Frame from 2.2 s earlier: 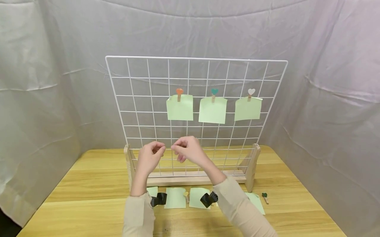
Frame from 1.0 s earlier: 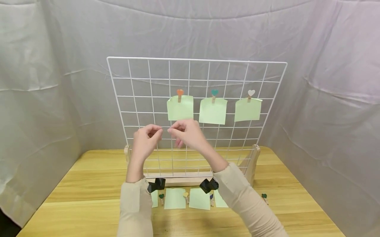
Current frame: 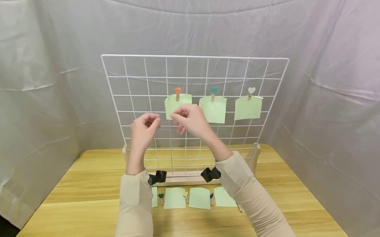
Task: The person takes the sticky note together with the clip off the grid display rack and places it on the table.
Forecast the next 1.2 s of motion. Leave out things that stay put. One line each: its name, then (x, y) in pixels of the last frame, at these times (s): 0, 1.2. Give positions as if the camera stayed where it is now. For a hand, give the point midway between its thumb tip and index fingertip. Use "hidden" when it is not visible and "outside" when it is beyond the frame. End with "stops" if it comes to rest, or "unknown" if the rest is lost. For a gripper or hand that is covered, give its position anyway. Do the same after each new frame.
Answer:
right hand: (172, 117) (180, 92)

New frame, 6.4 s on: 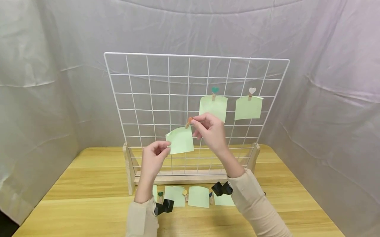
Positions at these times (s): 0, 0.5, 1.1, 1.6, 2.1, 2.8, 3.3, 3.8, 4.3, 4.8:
light green sticky note: (180, 140) (180, 148) (179, 157) (179, 163) (179, 168) (176, 179) (175, 188) (172, 194) (170, 202) (167, 213)
wooden clip with orange heart: (189, 122) (189, 130) (191, 141) (194, 148) (196, 157) (196, 172) (194, 182) (190, 190) (186, 197) (184, 205)
left hand: (171, 146) (170, 153) (170, 160) (169, 166) (169, 172) (166, 179) (166, 187) (163, 191) (161, 197) (159, 207)
right hand: (193, 121) (193, 129) (195, 140) (197, 148) (198, 154) (197, 169) (195, 178) (192, 186) (189, 192) (185, 200)

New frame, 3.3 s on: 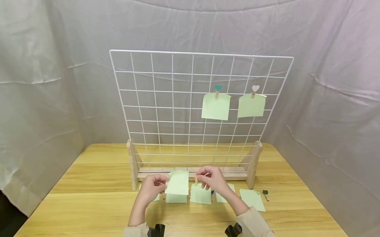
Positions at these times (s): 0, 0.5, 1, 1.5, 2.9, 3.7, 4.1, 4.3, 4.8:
light green sticky note: (178, 183) (176, 190) (173, 197) (170, 207) (158, 221) (167, 222) stops
wooden clip with orange heart: (196, 179) (192, 186) (189, 193) (186, 201) (179, 215) stops
left hand: (169, 183) (166, 187) (164, 193) (162, 202) (148, 217) (159, 198) (167, 189) (171, 185) (181, 175)
right hand: (197, 175) (194, 183) (191, 189) (187, 196) (181, 209) (186, 201) (189, 192) (192, 187) (194, 176)

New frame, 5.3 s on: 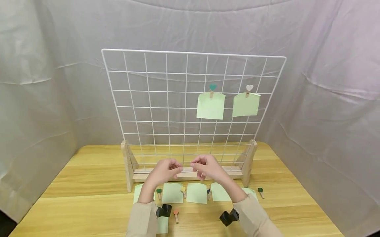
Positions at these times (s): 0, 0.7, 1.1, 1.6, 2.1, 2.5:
left hand: (184, 168) (190, 159) (190, 151) (191, 137) (192, 124) (195, 119)
right hand: (193, 165) (198, 149) (202, 140) (206, 131) (210, 120) (214, 111)

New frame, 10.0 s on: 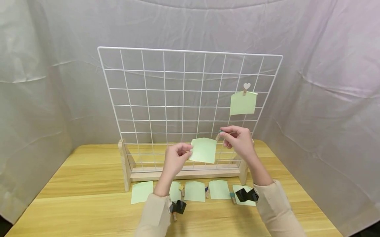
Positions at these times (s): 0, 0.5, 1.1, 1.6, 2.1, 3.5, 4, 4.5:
light green sticky note: (203, 150) (202, 159) (201, 165) (200, 169) (200, 177) (196, 206) (195, 212) (196, 215)
wooden clip with teal heart: (219, 134) (220, 141) (218, 150) (218, 158) (219, 165) (216, 189) (215, 199) (213, 208)
left hand: (193, 151) (192, 159) (192, 165) (191, 170) (191, 175) (189, 199) (189, 205) (187, 212)
right hand: (221, 132) (222, 140) (220, 149) (221, 155) (221, 163) (217, 185) (217, 195) (214, 203)

